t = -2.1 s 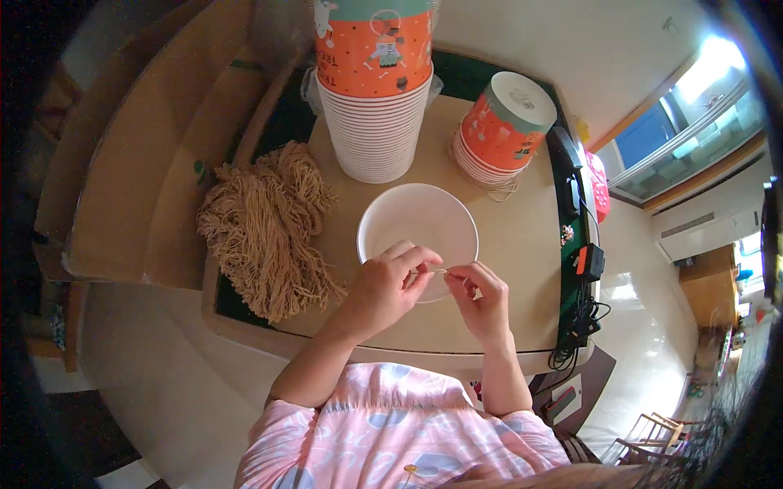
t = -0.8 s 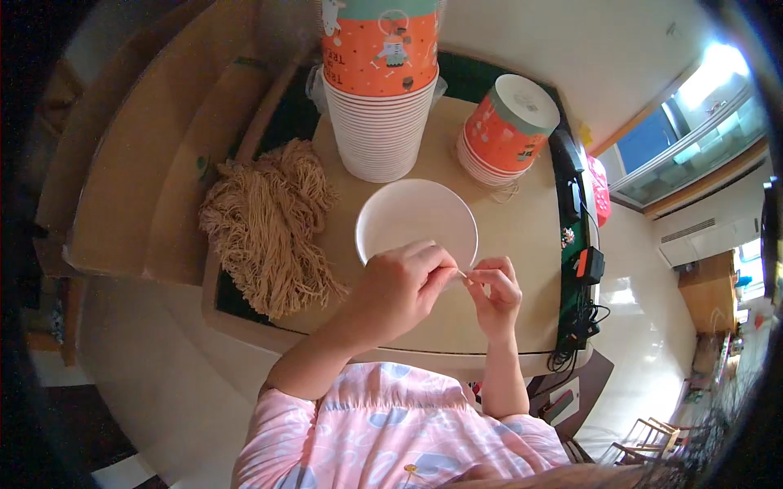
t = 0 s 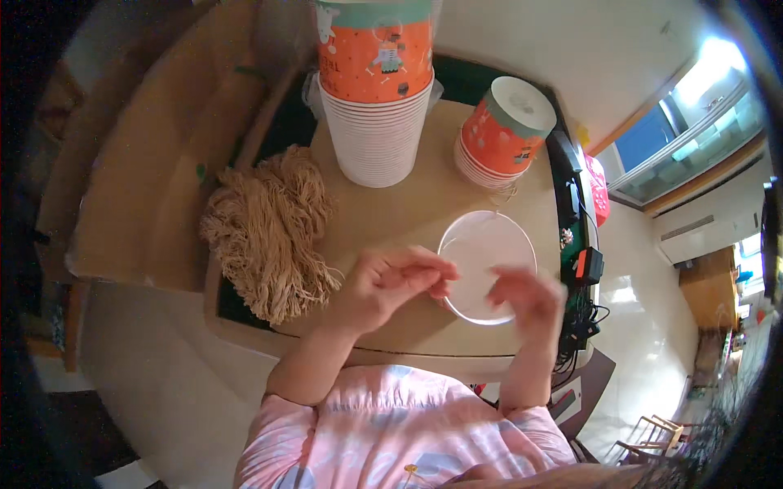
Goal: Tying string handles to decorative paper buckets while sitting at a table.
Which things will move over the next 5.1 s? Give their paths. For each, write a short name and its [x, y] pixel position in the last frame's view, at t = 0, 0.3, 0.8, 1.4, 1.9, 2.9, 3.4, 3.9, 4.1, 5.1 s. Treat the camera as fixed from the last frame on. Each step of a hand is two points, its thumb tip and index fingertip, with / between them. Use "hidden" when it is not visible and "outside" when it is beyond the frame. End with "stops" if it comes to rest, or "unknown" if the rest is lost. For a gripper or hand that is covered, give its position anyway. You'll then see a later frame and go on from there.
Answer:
orange and teal paper bucket: [487, 267] [479, 274] [422, 238] [418, 239] [414, 242] [422, 222] [425, 222] [426, 227] [418, 225] [426, 227]
tan string handle: [471, 267] [489, 314] [405, 267] [424, 286] [449, 311] [464, 286] [480, 310] [441, 277] [441, 271] [443, 258]
left hand: [430, 272]/[448, 260] [481, 339]/[499, 302] [426, 288]/[424, 282] [419, 282]/[423, 271] [404, 282]/[409, 273] [439, 266]/[435, 260] [438, 254]/[439, 230] [446, 281]/[444, 268] [446, 278]/[442, 266] [445, 282]/[453, 267]
right hand: [498, 279]/[497, 264] [526, 340]/[522, 328] [516, 329]/[524, 318] [428, 303]/[437, 297] [521, 382]/[514, 378] [526, 394]/[531, 393] [542, 402]/[542, 398] [464, 284]/[465, 278] [452, 281]/[454, 275] [453, 284]/[459, 278]

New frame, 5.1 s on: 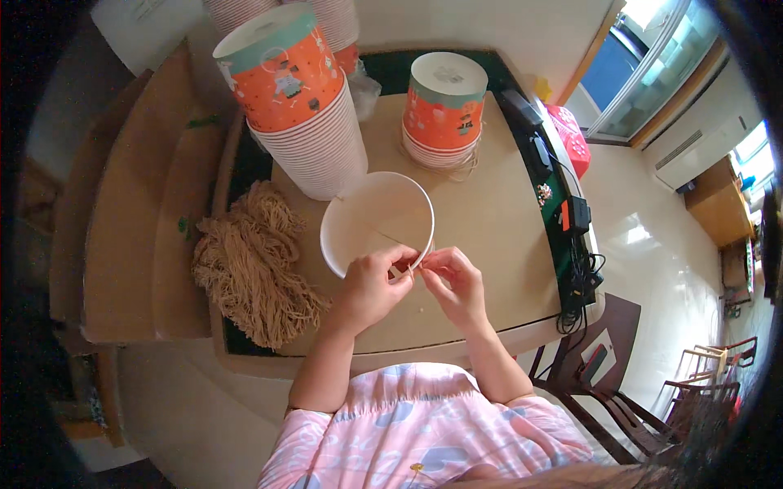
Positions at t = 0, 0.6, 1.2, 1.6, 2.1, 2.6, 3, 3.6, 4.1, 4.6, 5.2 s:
orange and teal paper bucket: [378, 226] [382, 227] [385, 228] [383, 229] [379, 233] [380, 236] [376, 238] [370, 242] stops
tan string handle: [404, 251] [399, 244] [398, 243] [395, 245] [403, 244] [407, 245] [397, 240] [384, 247] stops
left hand: [411, 273]/[415, 257] [417, 276]/[419, 260] [419, 280]/[423, 265] [423, 275]/[427, 265] [427, 270]/[428, 267] [430, 274]/[432, 271] [426, 269]/[421, 265] [428, 270]/[429, 262] [428, 270]/[427, 272] stops
right hand: [423, 273]/[426, 265] [425, 273]/[427, 270] [427, 277]/[428, 273] [430, 279]/[430, 273] [436, 275]/[437, 272] [440, 277]/[442, 275] [439, 284]/[448, 273] [451, 282]/[455, 272] [450, 445]/[434, 443] [494, 458]/[475, 462] [456, 298]/[453, 290]

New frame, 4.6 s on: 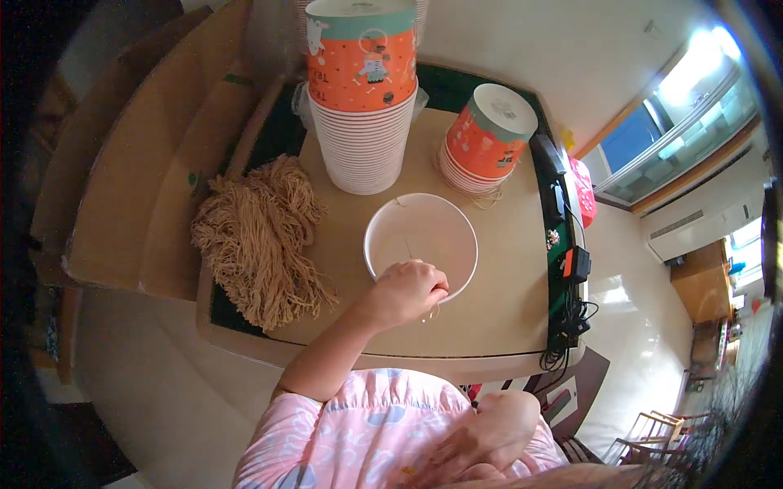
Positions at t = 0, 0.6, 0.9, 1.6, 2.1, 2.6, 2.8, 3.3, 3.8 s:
tan string handle: [410, 251] [412, 253] [411, 251] [412, 254] [413, 256] [440, 293] [423, 254] [406, 261] [422, 281]
left hand: [445, 291]/[440, 292] [442, 287]/[438, 288] [448, 278]/[445, 272] [446, 290]/[443, 285] [439, 304]/[441, 292] [417, 275]/[423, 266] [432, 302]/[438, 294] [439, 297]/[438, 294] [446, 298]/[442, 291]
right hand: [486, 469]/[469, 471] [475, 316]/[475, 307] [452, 286]/[459, 282] [467, 285]/[469, 275] [466, 281]/[468, 278] [456, 289]/[458, 283] stops

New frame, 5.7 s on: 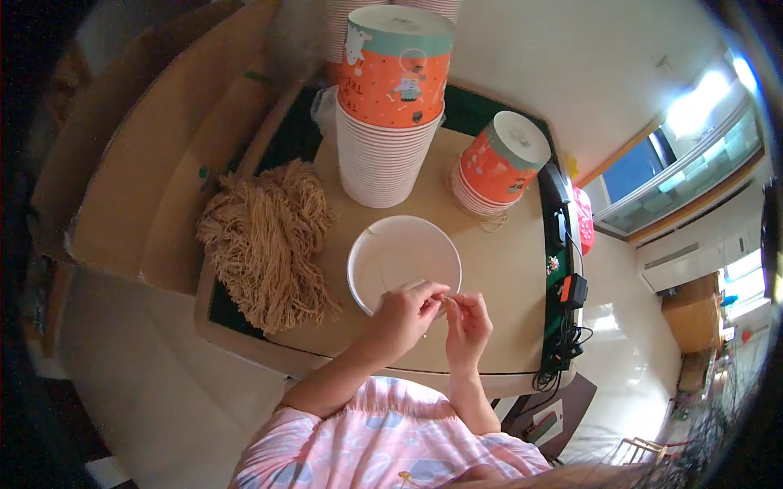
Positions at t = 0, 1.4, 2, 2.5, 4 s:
tan string handle: [416, 287] [430, 300] [438, 307] [437, 306] [463, 300]
left hand: [438, 302]/[444, 288] [422, 300]/[423, 293] [434, 314]/[432, 307] [429, 312]/[431, 302] [470, 315]/[475, 306]
right hand: [446, 302]/[451, 302] [444, 308]/[444, 303] [446, 313]/[447, 309] [444, 311]/[449, 311] [468, 302]/[472, 293]

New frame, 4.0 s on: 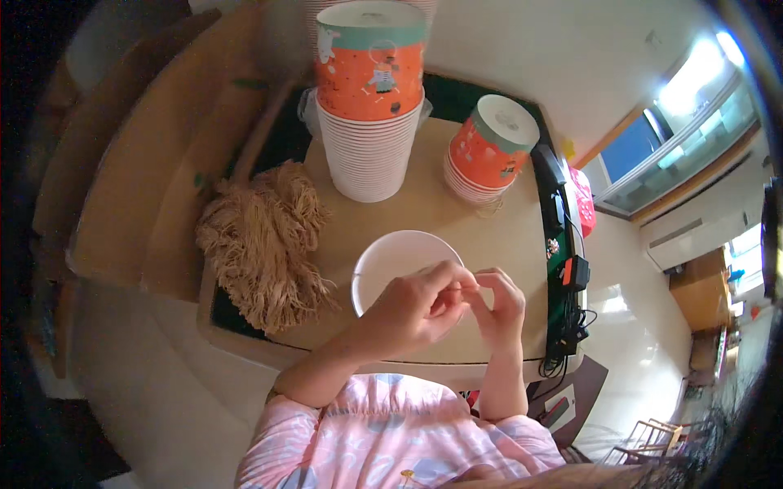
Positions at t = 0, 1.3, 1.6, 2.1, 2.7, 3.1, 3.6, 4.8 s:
orange and teal paper bucket: [405, 279] [554, 92] [527, 98] [498, 134] [495, 140] stops
tan string handle: [458, 289] [541, 134] [509, 140] [482, 179] hidden hidden hidden hidden
orange and teal paper bucket: [371, 61] [371, 61] [371, 61] [371, 61] [371, 61] [371, 61] [371, 61] [403, 10]
left hand: [464, 304]/[468, 294] [489, 98]/[498, 92] [478, 110]/[482, 106] [436, 190]/[449, 164] [415, 274]/[426, 249] [411, 289]/[418, 266] [409, 288]/[416, 267] outside
right hand: [463, 290]/[468, 281] [585, 131]/[607, 102] [547, 137]/[567, 110] [506, 197]/[522, 169] [462, 345]/[447, 321] [509, 291]/[506, 271] [530, 278]/[535, 260] [452, 59]/outside

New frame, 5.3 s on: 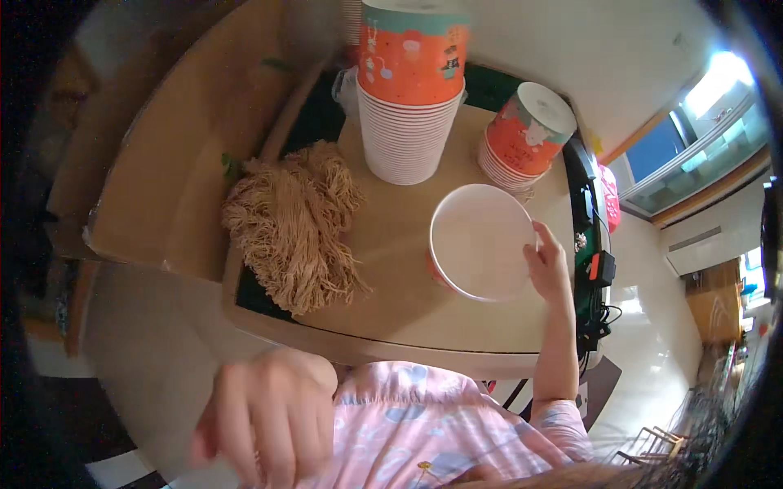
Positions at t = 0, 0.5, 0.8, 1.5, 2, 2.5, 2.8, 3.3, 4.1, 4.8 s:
orange and teal paper bucket: [482, 243] [481, 243] [481, 243] [481, 243] [481, 243] [481, 243] [481, 243] [481, 243] [446, 235] [428, 228]
tan string handle: hidden hidden hidden hidden [344, 271] [360, 247] [397, 299] [491, 319] [482, 350] [477, 363]
left hand: [223, 462]/[253, 473] [313, 483]/outside [357, 474]/[386, 488] [405, 453]/[428, 460] [349, 277]/[348, 271] [381, 277]/[381, 272] [437, 332]/[437, 327] [449, 325]/[453, 312] [443, 272]/[455, 259] [437, 282]/[444, 274]
right hand: [528, 246]/[527, 223] [591, 446]/[568, 451] [542, 455]/[515, 459] [500, 474]/[492, 477] [457, 326]/[450, 322] [464, 325]/[459, 323] [445, 327]/[442, 323] [540, 307]/[532, 305] [475, 288]/[471, 294] [458, 302]/[450, 309]

